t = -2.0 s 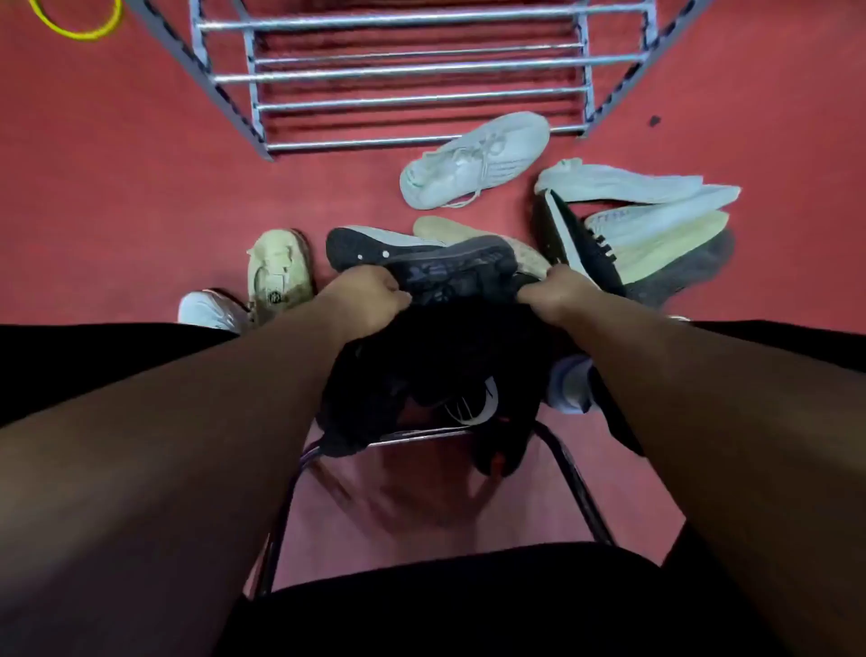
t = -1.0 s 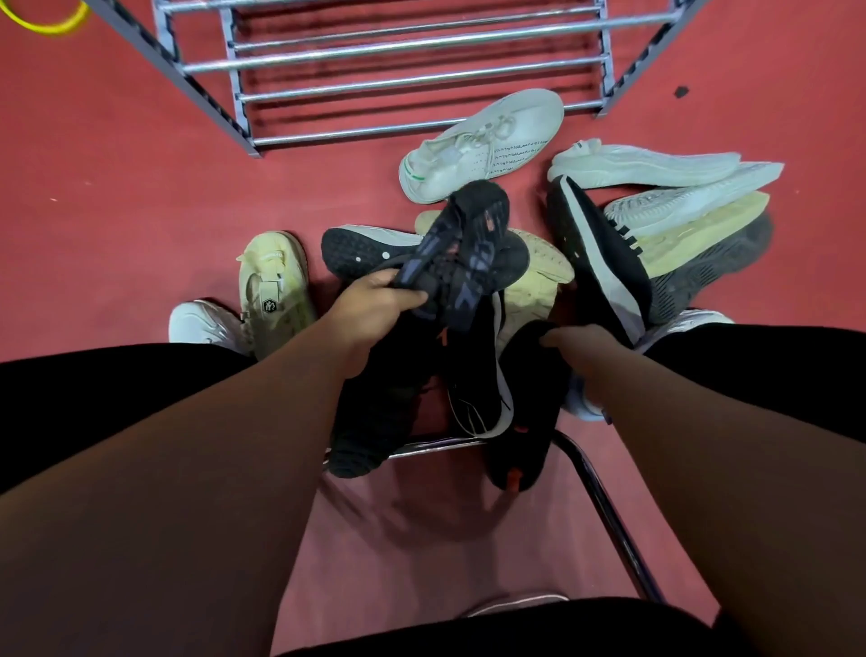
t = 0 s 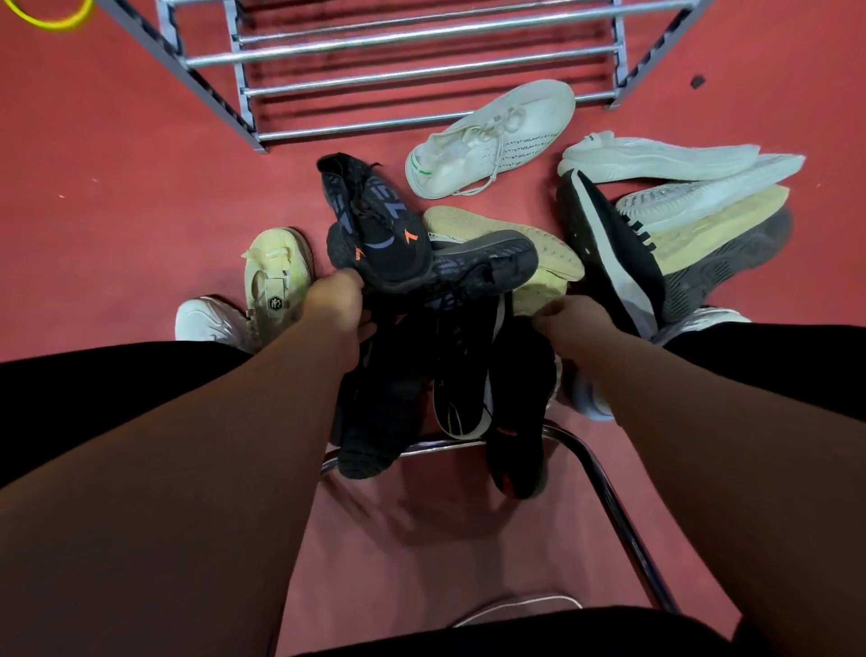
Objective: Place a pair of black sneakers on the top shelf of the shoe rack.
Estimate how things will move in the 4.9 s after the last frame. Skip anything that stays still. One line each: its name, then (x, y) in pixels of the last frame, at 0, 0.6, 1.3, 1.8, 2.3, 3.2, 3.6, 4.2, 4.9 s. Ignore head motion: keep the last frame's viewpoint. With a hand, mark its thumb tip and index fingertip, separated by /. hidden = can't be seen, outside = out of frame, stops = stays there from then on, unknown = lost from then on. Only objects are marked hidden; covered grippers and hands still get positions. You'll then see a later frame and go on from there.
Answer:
black sneaker with orange and blue marks: (376, 224) (373, 221) (310, 204) hidden hidden hidden hidden hidden hidden
black sneaker with orange and blue marks: (476, 267) (451, 254) hidden hidden hidden hidden hidden hidden hidden
left hand: (361, 282)/(368, 285) (380, 275)/(389, 270) (268, 235)/(312, 241) unknown
right hand: (537, 320)/(538, 322) (493, 269)/(503, 261) (602, 219)/(609, 234) unknown

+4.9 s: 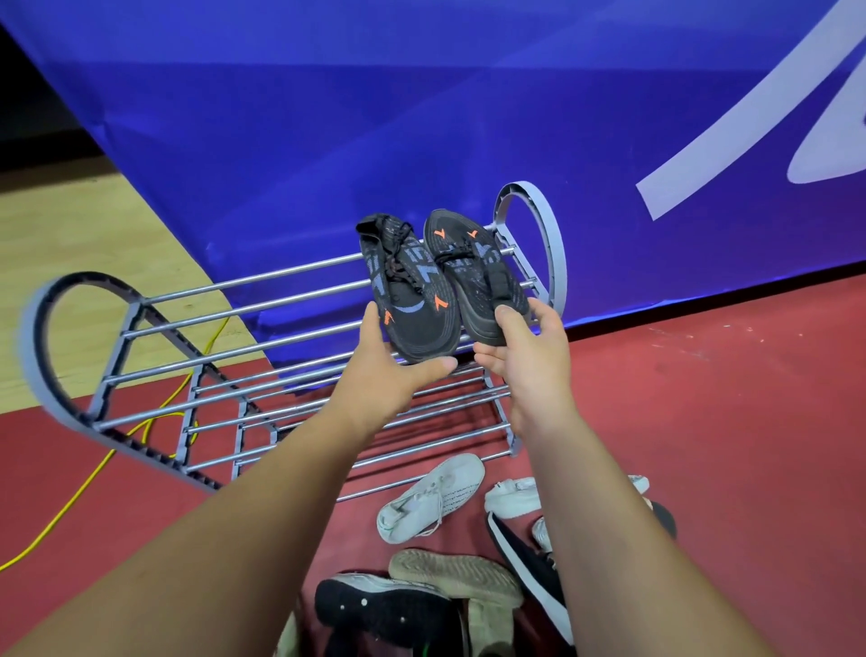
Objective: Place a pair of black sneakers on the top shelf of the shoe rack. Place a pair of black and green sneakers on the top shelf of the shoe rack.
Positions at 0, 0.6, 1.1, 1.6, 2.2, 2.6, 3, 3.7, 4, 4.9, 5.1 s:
black sneaker with orange and blue marks: (409, 289) (400, 289) (400, 293) (409, 312) (409, 312) hidden hidden hidden hidden hidden hidden
black sneaker with orange and blue marks: (476, 275) (475, 277) (479, 276) (488, 301) (488, 301) hidden hidden hidden hidden hidden hidden
white sneaker with dark sole: (384, 607) (384, 607) (384, 607) (384, 607) (384, 607) (384, 607) (384, 607) (384, 607) (384, 607) (325, 624) (325, 629)
left hand: (457, 357)/(387, 294) (434, 364)/(374, 299) (436, 358)/(386, 324) (395, 393)/(348, 341) (262, 644)/(253, 605) outside outside outside outside (339, 635)/(349, 655) outside
right hand: (503, 312)/(524, 298) (501, 314)/(510, 302) (504, 315)/(526, 295) (494, 355)/(536, 325) (396, 551)/(400, 526) outside outside (412, 654)/(419, 654) outside outside (401, 636)/(398, 650)

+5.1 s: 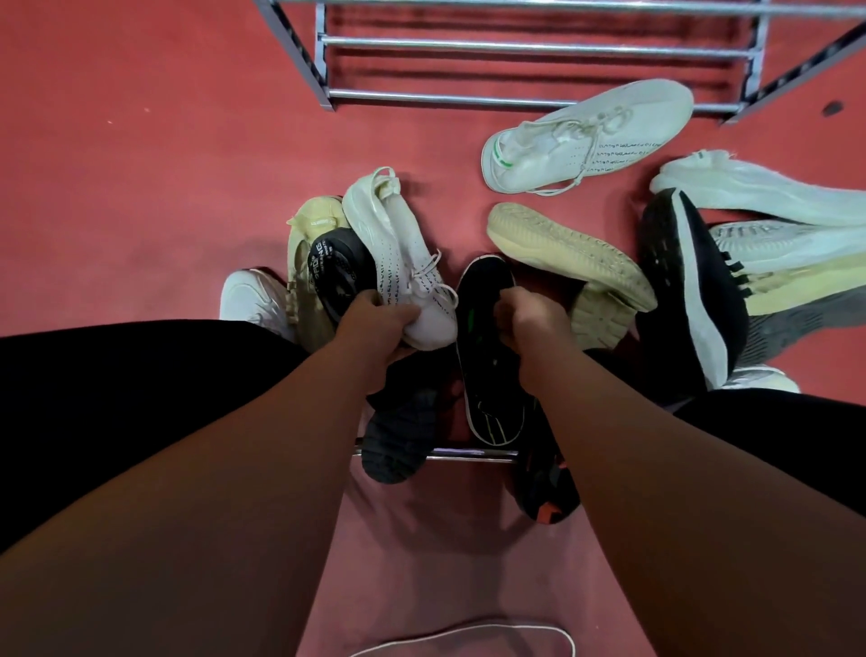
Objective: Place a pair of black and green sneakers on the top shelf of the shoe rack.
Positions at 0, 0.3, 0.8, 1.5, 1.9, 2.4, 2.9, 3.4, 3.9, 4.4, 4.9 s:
black sneaker with green stripes: (489, 350) (489, 350) (489, 350) (507, 342) (533, 335) (497, 322) (453, 290) (425, 290) (468, 288) (474, 282) (490, 351)
black sneaker with green stripes: (691, 290) (691, 290) (691, 290) (691, 290) (676, 288) (763, 310) (662, 277) (561, 299) (588, 270) (577, 278) (647, 340)
white sneaker with dark sole: (401, 260) (413, 253) (417, 242) stops
left hand: (420, 309)/(405, 299) (429, 323)/(440, 311) (504, 392)/(504, 392) (522, 362)/(521, 342) (534, 330)/(565, 346) (512, 308)/(517, 324) (458, 310)/(467, 320) (421, 307)/(438, 318) (463, 305)/(474, 315) (501, 340)/(489, 320) (502, 361)/(500, 377)
right hand: (500, 297)/(495, 309) (558, 323)/(555, 323) (638, 395)/(641, 387) (642, 356)/(641, 355) (720, 345)/(680, 354) (805, 342)/(850, 366) (762, 283)/(770, 274) (589, 295)/(619, 258) (619, 266)/(627, 267) (546, 317)/(556, 305) (653, 396)/(631, 345)

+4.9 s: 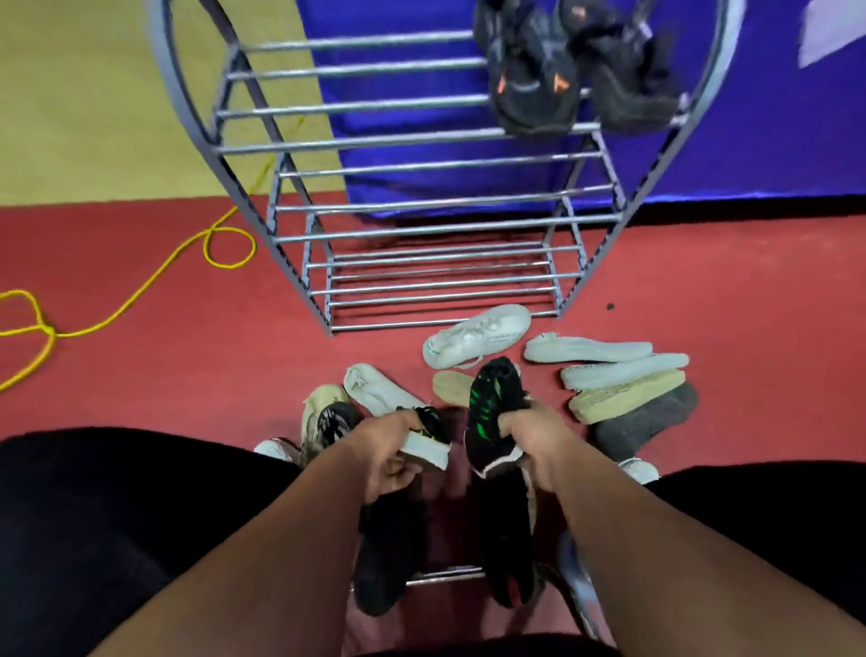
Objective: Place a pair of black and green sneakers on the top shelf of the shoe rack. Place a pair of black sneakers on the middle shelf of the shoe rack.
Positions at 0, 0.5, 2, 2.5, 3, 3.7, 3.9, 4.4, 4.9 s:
black sneaker with green stripes: (424, 436) (406, 391) (262, 57) (243, 28) (226, 31) (235, 31) (222, 31) (232, 56) hidden
black sneaker with green stripes: (495, 415) (550, 354) (391, 14) (386, 61) (384, 68) (379, 77) stops
left hand: (424, 430)/(426, 441) (370, 352)/(375, 391) (253, 111)/(252, 79) (298, 117)/(260, 90) (289, 106)/(249, 99) (293, 120)/(243, 114) (244, 139)/(234, 132) (417, 254)/(413, 255) (488, 373)/(492, 374)
right hand: (500, 439)/(490, 419) (591, 371)/(568, 356) (399, 33)/(392, 4) (360, 120)/(416, 108) (359, 128)/(408, 107) (375, 149)/(404, 116) (411, 151)/(445, 131) (683, 281)/(693, 277) (626, 399)/(634, 406)

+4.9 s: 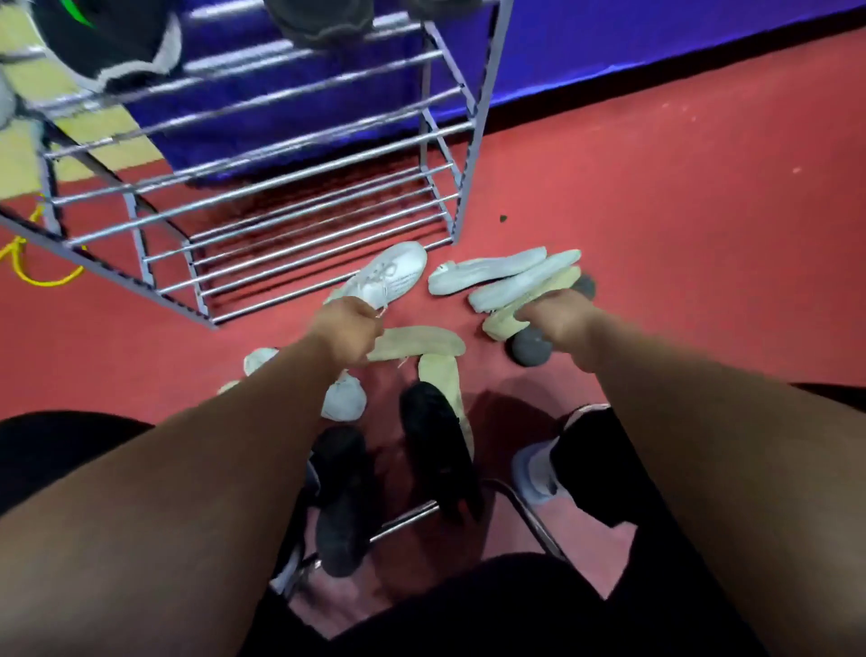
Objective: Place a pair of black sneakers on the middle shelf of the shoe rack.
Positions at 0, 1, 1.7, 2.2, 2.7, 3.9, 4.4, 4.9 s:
black sneaker with red tabs: (440, 450) (432, 445) (418, 449) (414, 453) (414, 451) (338, 358) (375, 358) (468, 356)
black sneaker with red tabs: (541, 336) (541, 336) (541, 336) (541, 336) (541, 336) hidden hidden (554, 312)
black sneaker with grey pattern and lettering: (344, 499) (344, 499) (344, 464) (342, 462) (336, 460) (314, 404) (298, 385) (324, 406)
left hand: (377, 331)/(380, 331) (361, 470)/(365, 448) (353, 506)/(351, 505) (361, 519)/(367, 506) (357, 503)/(357, 498) (307, 416)/(289, 420) (340, 383)/(336, 392) (459, 368)/(463, 370)
right hand: (518, 317)/(526, 322) (415, 418)/(434, 409) (412, 421)/(422, 407) (406, 423)/(406, 406) (392, 415)/(407, 402) (348, 340)/(354, 338) (384, 343)/(388, 348) (522, 332)/(523, 347)

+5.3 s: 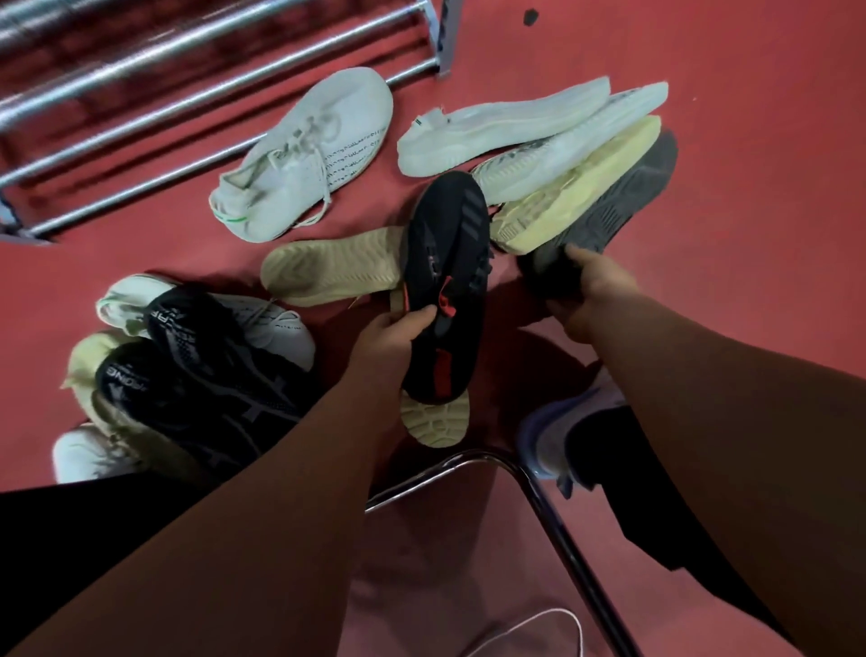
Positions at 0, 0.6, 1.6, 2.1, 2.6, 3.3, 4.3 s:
black sneaker with red tabs: (444, 286) (429, 304) (195, 319) (134, 336) outside hidden hidden
black sneaker with red tabs: (602, 214) (603, 253) (403, 295) (380, 317) (301, 498) hidden hidden
left hand: (439, 311)/(441, 318) (412, 345)/(421, 339) (162, 359)/(182, 355) (78, 348)/(41, 373) unknown
right hand: (555, 245)/(556, 260) (560, 289)/(585, 293) (491, 274)/(507, 280) (474, 281)/(483, 286) (476, 416)/(434, 375) unknown

